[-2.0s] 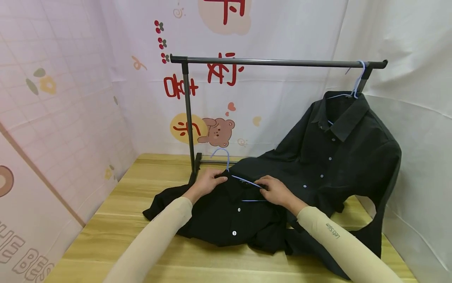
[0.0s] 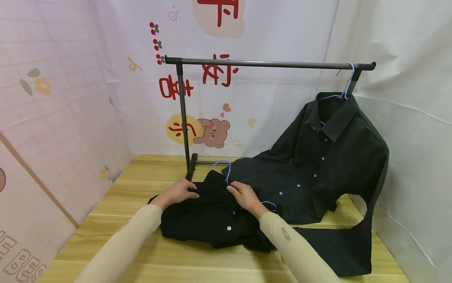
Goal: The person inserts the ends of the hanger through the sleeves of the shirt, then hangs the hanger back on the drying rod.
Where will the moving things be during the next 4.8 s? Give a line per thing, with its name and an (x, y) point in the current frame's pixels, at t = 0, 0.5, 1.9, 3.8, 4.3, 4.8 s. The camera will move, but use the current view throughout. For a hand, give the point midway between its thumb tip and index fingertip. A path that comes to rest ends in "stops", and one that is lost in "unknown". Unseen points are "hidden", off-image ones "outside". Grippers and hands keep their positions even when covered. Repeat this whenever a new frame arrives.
left hand: (197, 197) (167, 201) (126, 188) (88, 188) (127, 189) (194, 181)

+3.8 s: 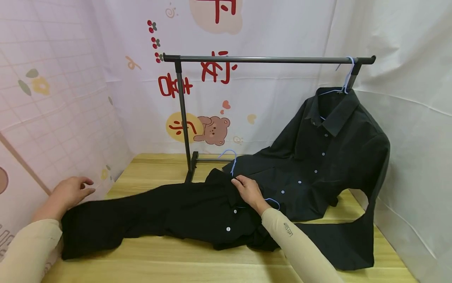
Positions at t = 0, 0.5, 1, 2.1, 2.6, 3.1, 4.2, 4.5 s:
black button-up shirt: (210, 214) (211, 214) (211, 214) (220, 215) (221, 215) (221, 216) (224, 210) (225, 208)
light blue wire hanger: (232, 175) (232, 176) (231, 176) (223, 177) (216, 173) (219, 174) (201, 166) (197, 164)
left hand: (90, 187) (129, 188) (195, 179) (216, 181) (211, 177) (213, 177) (200, 175) (198, 170)
right hand: (234, 183) (233, 185) (232, 185) (246, 176) (258, 183) (255, 193) (264, 172) (263, 169)

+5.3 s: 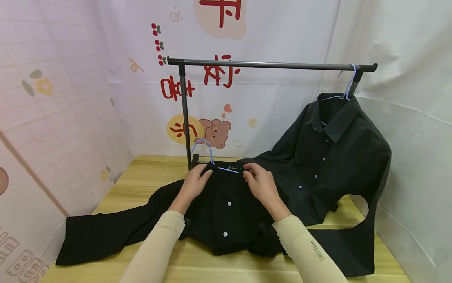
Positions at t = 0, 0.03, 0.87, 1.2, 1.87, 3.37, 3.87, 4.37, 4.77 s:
black button-up shirt: (226, 212) (226, 212) (223, 213) (224, 207) (222, 203) (213, 184) (214, 180) (213, 186) (214, 191)
light blue wire hanger: (213, 164) (211, 164) (210, 165) (226, 158) (233, 151) (179, 129) (176, 125) (192, 136) (204, 147)
left hand: (211, 170) (210, 170) (210, 172) (197, 173) (159, 167) (161, 146) (160, 144) (175, 150) (184, 157)
right hand: (246, 169) (249, 170) (244, 181) (256, 169) (264, 171) (306, 171) (307, 169) (277, 159) (257, 165)

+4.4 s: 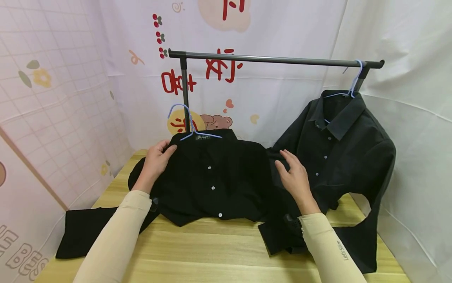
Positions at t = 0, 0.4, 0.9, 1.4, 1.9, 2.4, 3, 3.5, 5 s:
black button-up shirt: (214, 182) (215, 188) (215, 189) (215, 190) (217, 194) (219, 190) (226, 187) (232, 182) (241, 179)
light blue wire hanger: (194, 132) (205, 143) (205, 143) (210, 150) (222, 158) (243, 151) (262, 151) (272, 147) (283, 144)
left hand: (176, 146) (185, 153) (187, 154) (190, 160) (191, 165) (159, 179) (123, 203) (115, 196) (201, 195)
right hand: (279, 156) (259, 163) (258, 161) (249, 174) (255, 187) (270, 188) (284, 191) (288, 187) (294, 185)

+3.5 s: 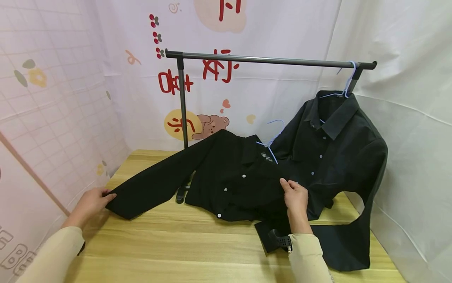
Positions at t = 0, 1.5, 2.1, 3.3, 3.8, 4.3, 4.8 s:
black button-up shirt: (229, 182) (238, 178) (235, 175) (229, 177) (234, 181) (233, 181) (231, 170)
light blue wire hanger: (268, 146) (279, 143) (291, 139) (298, 142) (295, 144) stops
left hand: (112, 196) (198, 194) (172, 167) (127, 159) (158, 195) (171, 198) (147, 159)
right hand: (284, 186) (290, 184) (298, 179) (302, 181) (300, 183) stops

